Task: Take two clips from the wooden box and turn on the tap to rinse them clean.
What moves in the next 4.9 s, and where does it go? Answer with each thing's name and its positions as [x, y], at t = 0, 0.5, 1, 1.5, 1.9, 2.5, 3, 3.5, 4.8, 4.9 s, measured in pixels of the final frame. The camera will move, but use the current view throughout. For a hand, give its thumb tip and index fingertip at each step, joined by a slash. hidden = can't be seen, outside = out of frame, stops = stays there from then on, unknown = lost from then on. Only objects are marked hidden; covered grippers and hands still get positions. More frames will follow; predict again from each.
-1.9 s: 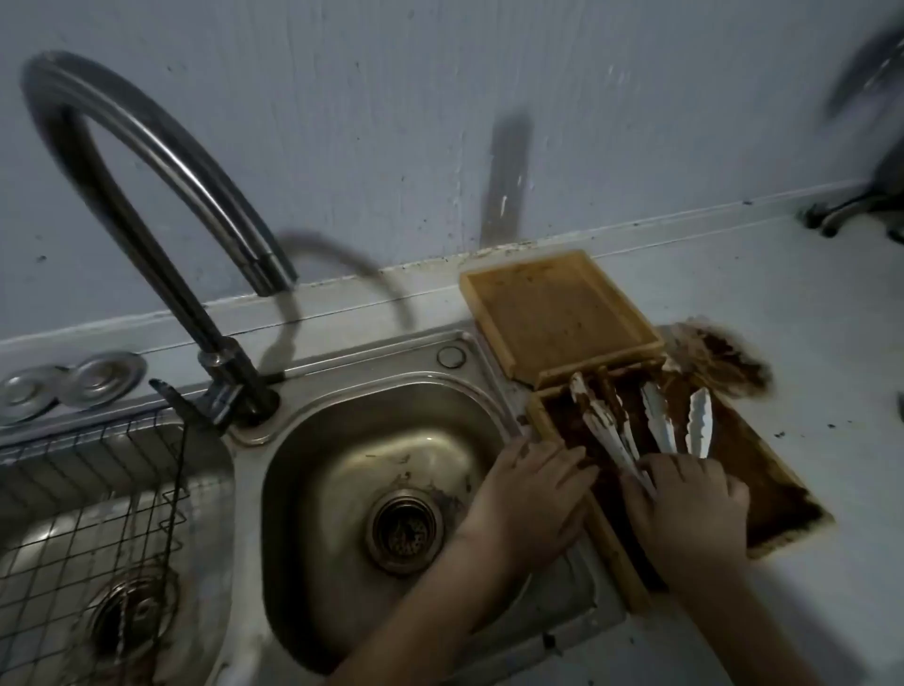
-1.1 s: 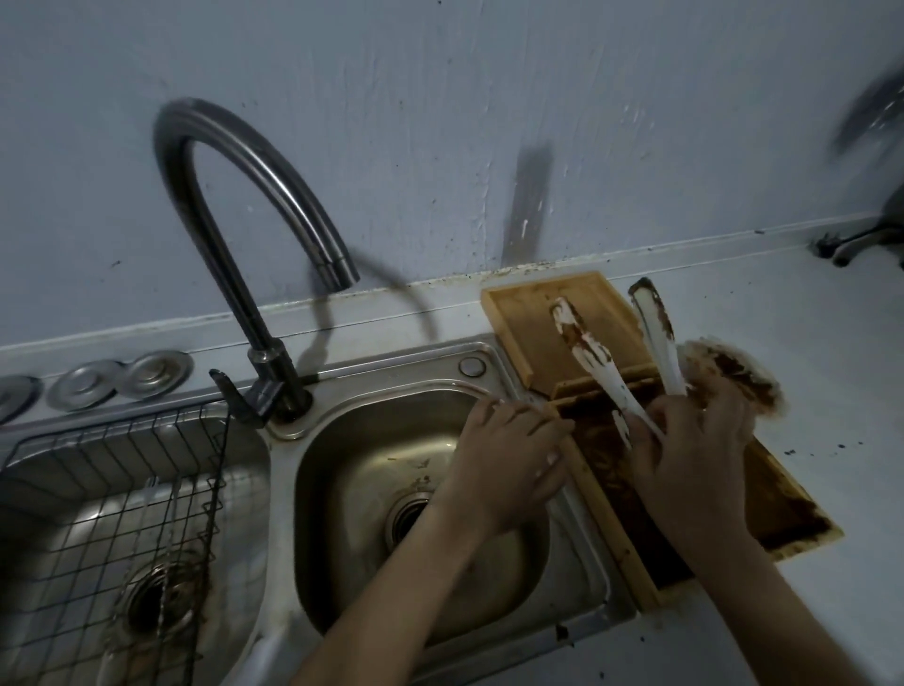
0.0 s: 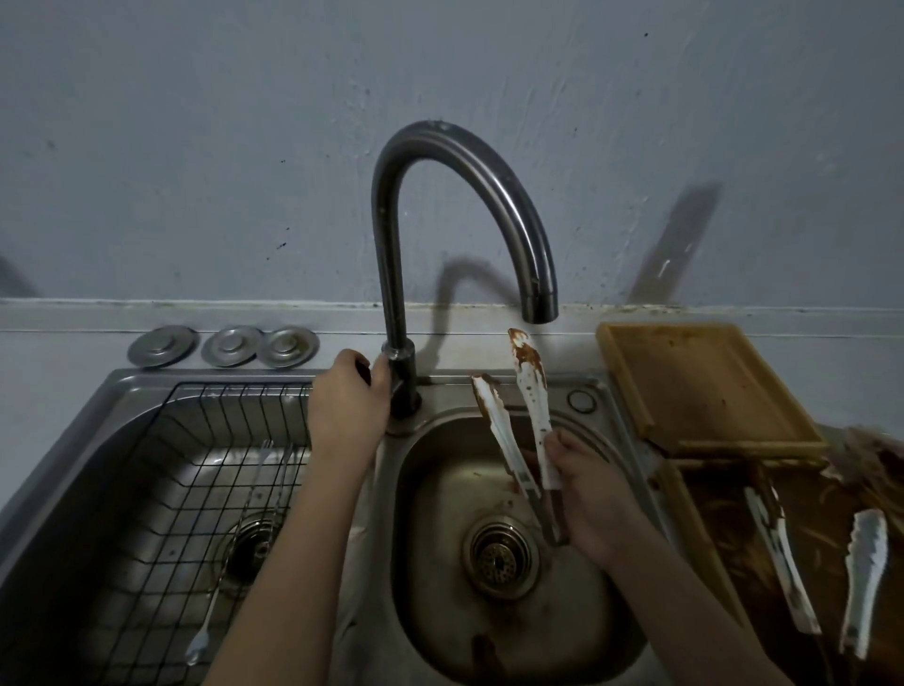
white plastic tongs: [525, 431] [517, 439] [514, 444] [499, 422] [481, 404] [499, 408] [525, 408] [514, 456] [538, 460] [543, 460]
metal faucet lever: [363, 372] [353, 382] [347, 389] [358, 398] stops
left hand: [377, 352]/[363, 362] [354, 366]/[359, 376] [348, 374]/[351, 375] [468, 478]/[483, 489] [438, 464]/[443, 505] [474, 467]/[485, 502] [486, 479]/[496, 462] [485, 441]/[530, 472] [464, 451]/[499, 488] [474, 462]/[480, 470]
right hand: [540, 435]/[521, 442] [529, 442]/[507, 453] [523, 446]/[503, 457] [470, 455]/[474, 435] [450, 427]/[448, 430] [479, 433]/[467, 435] [539, 422]/[544, 451] [540, 456]/[535, 453] [554, 476]/[567, 474] [557, 479]/[571, 479]

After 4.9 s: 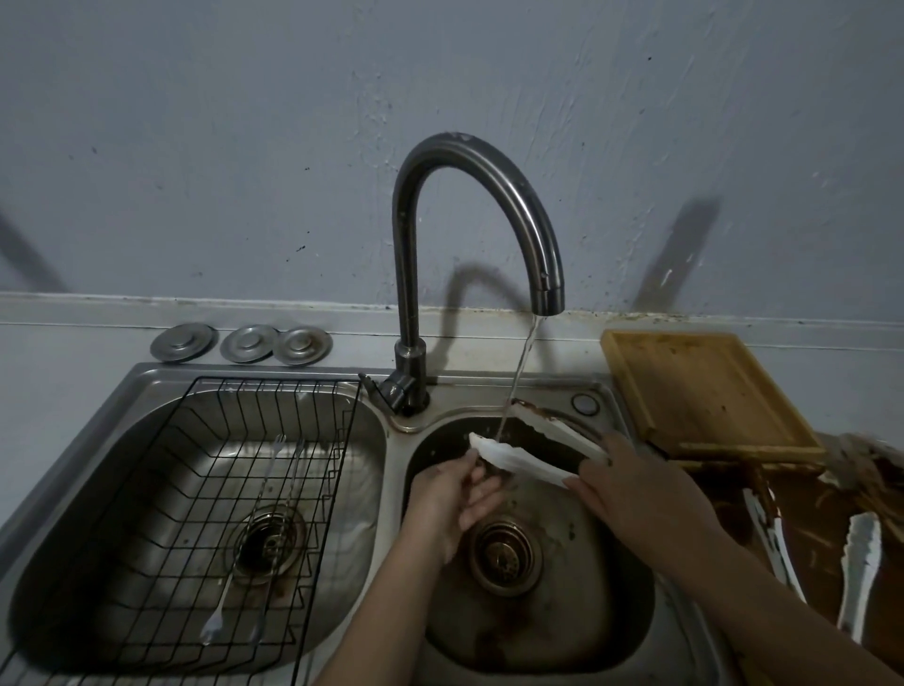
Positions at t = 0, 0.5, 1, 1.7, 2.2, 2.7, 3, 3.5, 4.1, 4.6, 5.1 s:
white plastic tongs: [548, 453] [537, 462] [515, 430] [505, 414] [548, 417] [568, 434] [574, 435] [584, 423] [590, 431] [584, 448] [581, 434]
left hand: [482, 455]/[487, 463] [485, 450]/[474, 455] [462, 417]/[438, 415] [473, 414]/[432, 398] [474, 421]/[471, 417] [487, 420]/[485, 437] [495, 423]/[490, 431] [506, 430]/[508, 416] [512, 443]/[517, 428] [495, 461]/[502, 459] [493, 434]/[508, 447]
right hand: [562, 470]/[575, 472] [553, 488]/[567, 484] [522, 463]/[545, 461] [521, 467]/[550, 464] [585, 430]/[589, 435] [615, 439]/[620, 459] [600, 453]/[618, 462] [583, 463]/[615, 392] [589, 478]/[626, 434] [592, 494]/[629, 450] [583, 477]/[621, 439]

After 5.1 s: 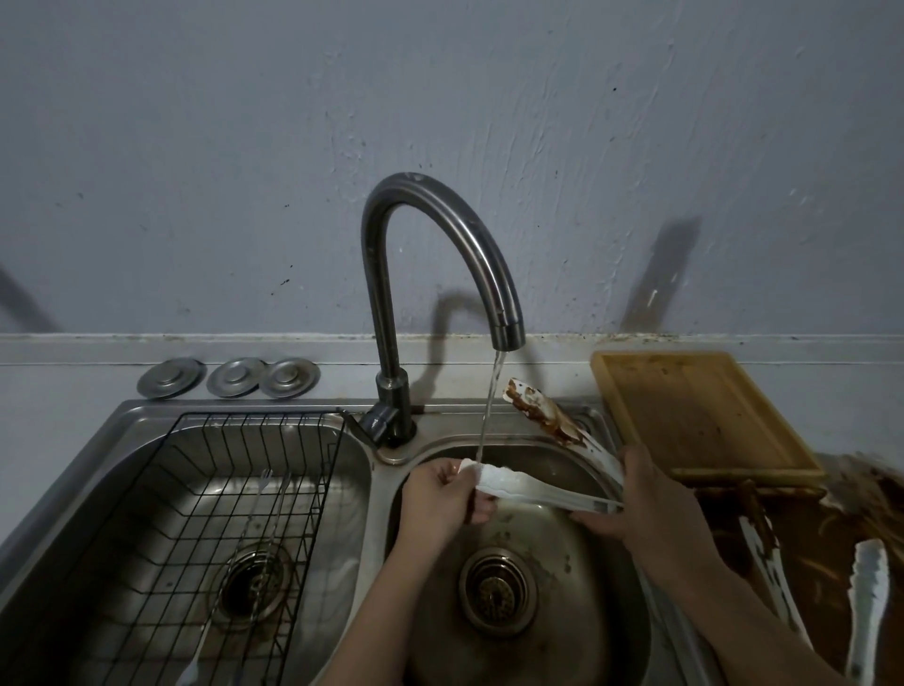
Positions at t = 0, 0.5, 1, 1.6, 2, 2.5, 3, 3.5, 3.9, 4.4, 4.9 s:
white plastic tongs: [564, 465] [537, 468] [537, 478] [522, 502] [498, 497] [475, 485] [481, 488] [497, 512] [516, 516] [523, 503] [526, 506]
left hand: [475, 467]/[489, 480] [506, 480]/[466, 457] [465, 460]/[460, 436] [424, 456]/[429, 446] [531, 529]/[521, 515] [488, 493]/[504, 499] [485, 492]/[514, 501] [514, 557]/[519, 489] [506, 539]/[492, 477] [434, 503]/[421, 467] [454, 527]/[449, 454]
right hand: [566, 511]/[604, 470] [538, 511]/[575, 473] [524, 535]/[571, 475] [532, 512]/[543, 510] [529, 516]/[507, 545] [496, 494]/[488, 503] [511, 503]/[501, 508] [519, 511]/[522, 551] [530, 511]/[535, 539] [557, 499]/[561, 541] [557, 503]/[566, 552]

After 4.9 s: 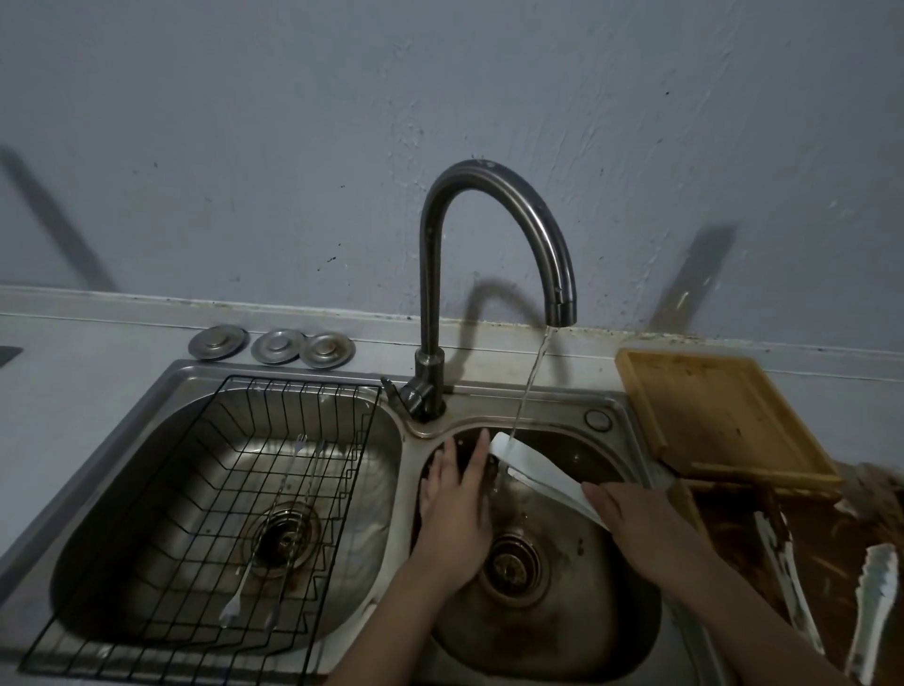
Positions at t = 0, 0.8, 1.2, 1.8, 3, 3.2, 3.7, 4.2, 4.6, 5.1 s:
white plastic tongs: [554, 480] [572, 468] [556, 449] [538, 467] [582, 492] [583, 494] [591, 491] [582, 492] stops
left hand: [483, 496]/[483, 428] [489, 441]/[499, 445] [521, 452]/[516, 440] [490, 469]/[479, 424] [512, 476]/[503, 463] [504, 465]/[490, 447] [516, 481]/[497, 458] [475, 459]/[505, 464] [502, 476]/[515, 467] [506, 477]/[516, 466]
right hand: [584, 479]/[590, 524] [569, 507]/[603, 425] [568, 488]/[593, 414] [574, 495]/[590, 489] [618, 519]/[635, 513] [601, 521]/[622, 522] [613, 526]/[631, 510] [605, 523]/[629, 516] stops

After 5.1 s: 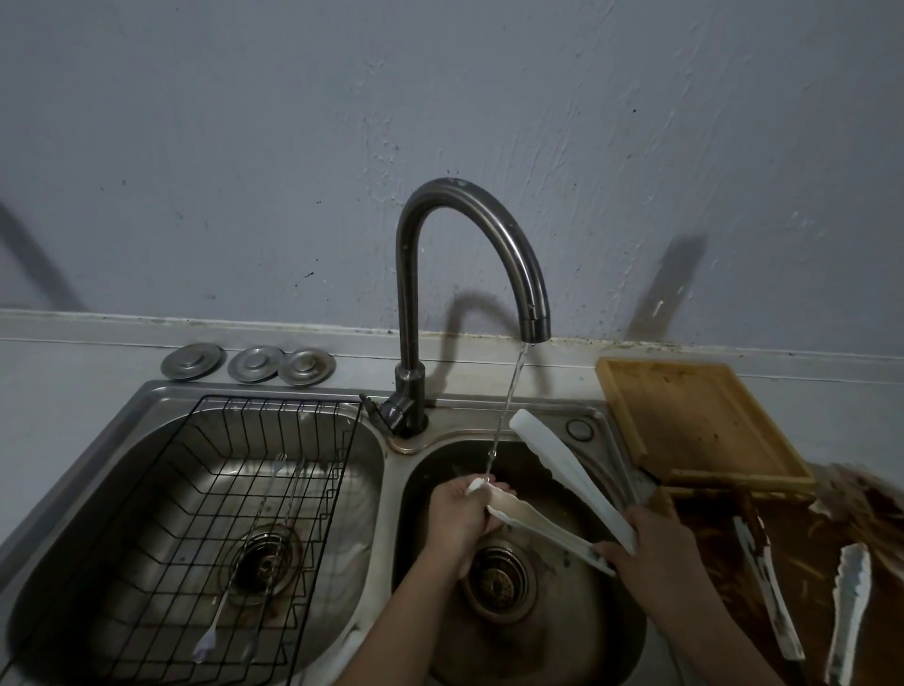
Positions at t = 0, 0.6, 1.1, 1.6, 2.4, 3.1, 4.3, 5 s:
white plastic tongs: [562, 505] [544, 486] [528, 485] [490, 478] [507, 482] [479, 451] [504, 463] [516, 467]
left hand: [489, 491]/[499, 480] [487, 457]/[492, 441] [451, 421]/[490, 434] [455, 439]/[463, 431] [450, 402]/[480, 423] [464, 472]/[483, 453] [486, 414]/[490, 428] [379, 401]/[365, 405]
right hand: [587, 533]/[607, 525] [560, 513]/[568, 509] [530, 522]/[546, 537] [511, 514]/[524, 502] [513, 511]/[520, 487] [463, 391]/[482, 417] [529, 469]/[542, 517] [551, 471]/[557, 533]

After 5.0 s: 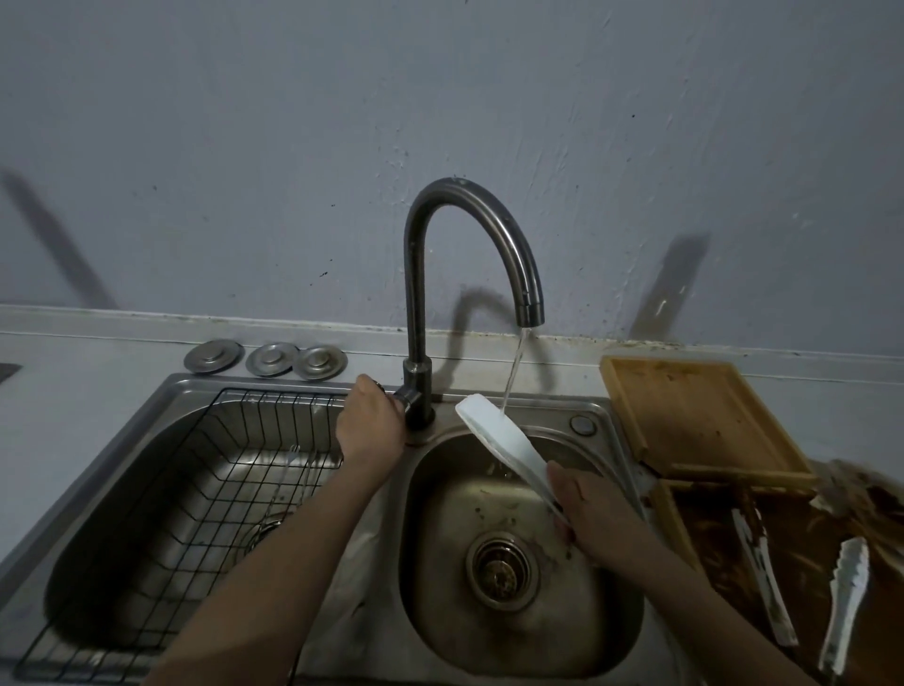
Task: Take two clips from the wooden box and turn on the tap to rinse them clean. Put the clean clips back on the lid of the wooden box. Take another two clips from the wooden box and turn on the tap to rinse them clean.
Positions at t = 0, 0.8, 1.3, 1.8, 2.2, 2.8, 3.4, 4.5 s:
white plastic tongs: [516, 451] [543, 529] [679, 411] stops
white plastic tongs: [808, 601] [808, 601] [808, 601] [808, 601] [808, 601] [796, 577] [794, 510] [513, 450]
left hand: [388, 392]/[375, 396] [397, 403]/[376, 385] [613, 441]/[617, 418] [624, 454]/[646, 425] [623, 459]/[652, 425] [664, 580]/[714, 539] [669, 539]/[702, 522] [395, 365]/[397, 371]
right hand: [550, 457]/[555, 515] [547, 532]/[573, 533] [670, 423]/[694, 423] [683, 419]/[702, 418] [690, 413]/[705, 415] [766, 582]/[787, 609] [776, 548]/[792, 568] [521, 438]/[511, 461]

